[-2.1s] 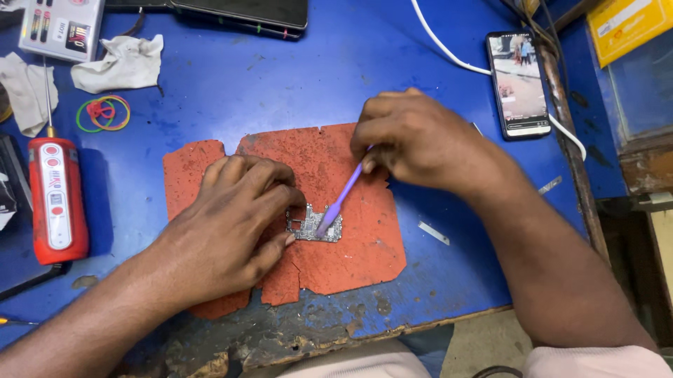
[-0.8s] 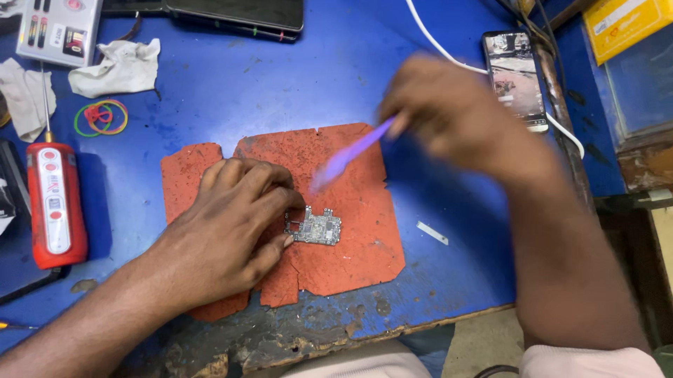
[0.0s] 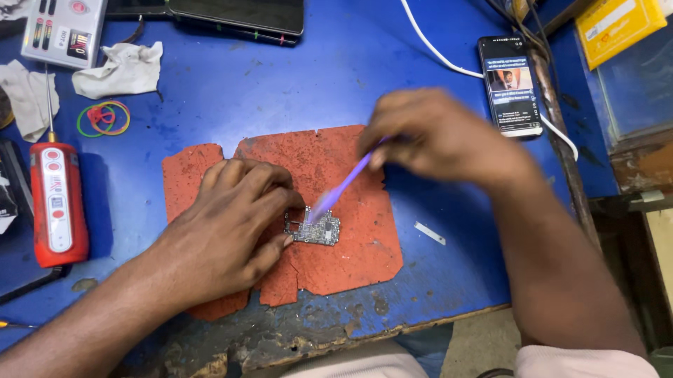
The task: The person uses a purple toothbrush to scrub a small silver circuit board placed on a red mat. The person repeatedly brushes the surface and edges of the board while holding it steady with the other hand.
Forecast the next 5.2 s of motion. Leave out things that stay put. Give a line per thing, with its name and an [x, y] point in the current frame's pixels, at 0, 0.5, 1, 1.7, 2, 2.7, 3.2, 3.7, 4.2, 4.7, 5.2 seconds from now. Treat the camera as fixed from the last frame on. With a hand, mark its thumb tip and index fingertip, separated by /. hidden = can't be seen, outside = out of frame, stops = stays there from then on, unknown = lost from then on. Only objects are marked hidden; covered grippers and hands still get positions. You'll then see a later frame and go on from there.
purple toothbrush: [345, 185] [330, 200] [324, 216] [333, 218] [338, 205] [333, 205] [347, 186] [322, 207] [344, 194] [331, 202] [332, 203]
right hand: [377, 164]/[369, 148] [357, 176]/[355, 172] [356, 187]/[351, 180] [366, 188]/[361, 176] [369, 179]/[363, 170] [370, 181]/[367, 168] [371, 179]/[367, 170] [368, 192]/[370, 179] [374, 192]/[371, 183] [375, 194]/[373, 184] [374, 199]/[369, 192]

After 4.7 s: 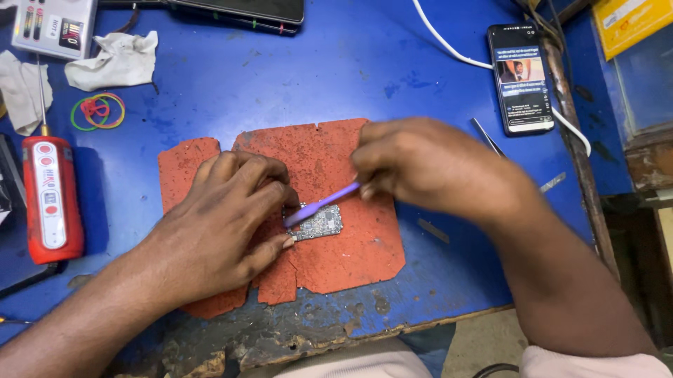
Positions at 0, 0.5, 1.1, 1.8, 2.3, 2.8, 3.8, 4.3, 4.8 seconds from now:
purple toothbrush: [329, 200] [329, 201] [309, 216] [319, 216] [350, 201] [324, 212] [340, 201] [325, 214] [347, 207]
right hand: [375, 191]/[373, 181] [373, 196]/[368, 189] [371, 205]/[367, 194] [377, 207]/[373, 195] [384, 196]/[382, 189] [372, 205]/[377, 191] [377, 200]/[373, 189] [373, 211]/[371, 199] [388, 199]/[379, 190]

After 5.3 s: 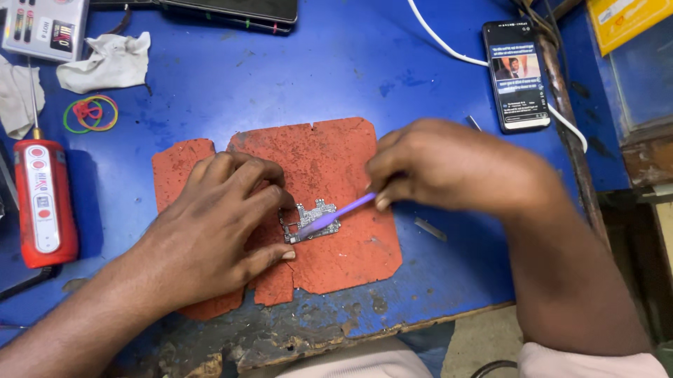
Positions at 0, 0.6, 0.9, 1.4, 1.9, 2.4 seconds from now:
purple toothbrush: [340, 213] [328, 218] [323, 218] [346, 205] [321, 217] [346, 196]
right hand: [382, 210]/[378, 201] [380, 211]/[375, 200] [378, 209]/[372, 194] [375, 207]/[369, 198] [371, 210]/[368, 198] [390, 193]/[381, 184]

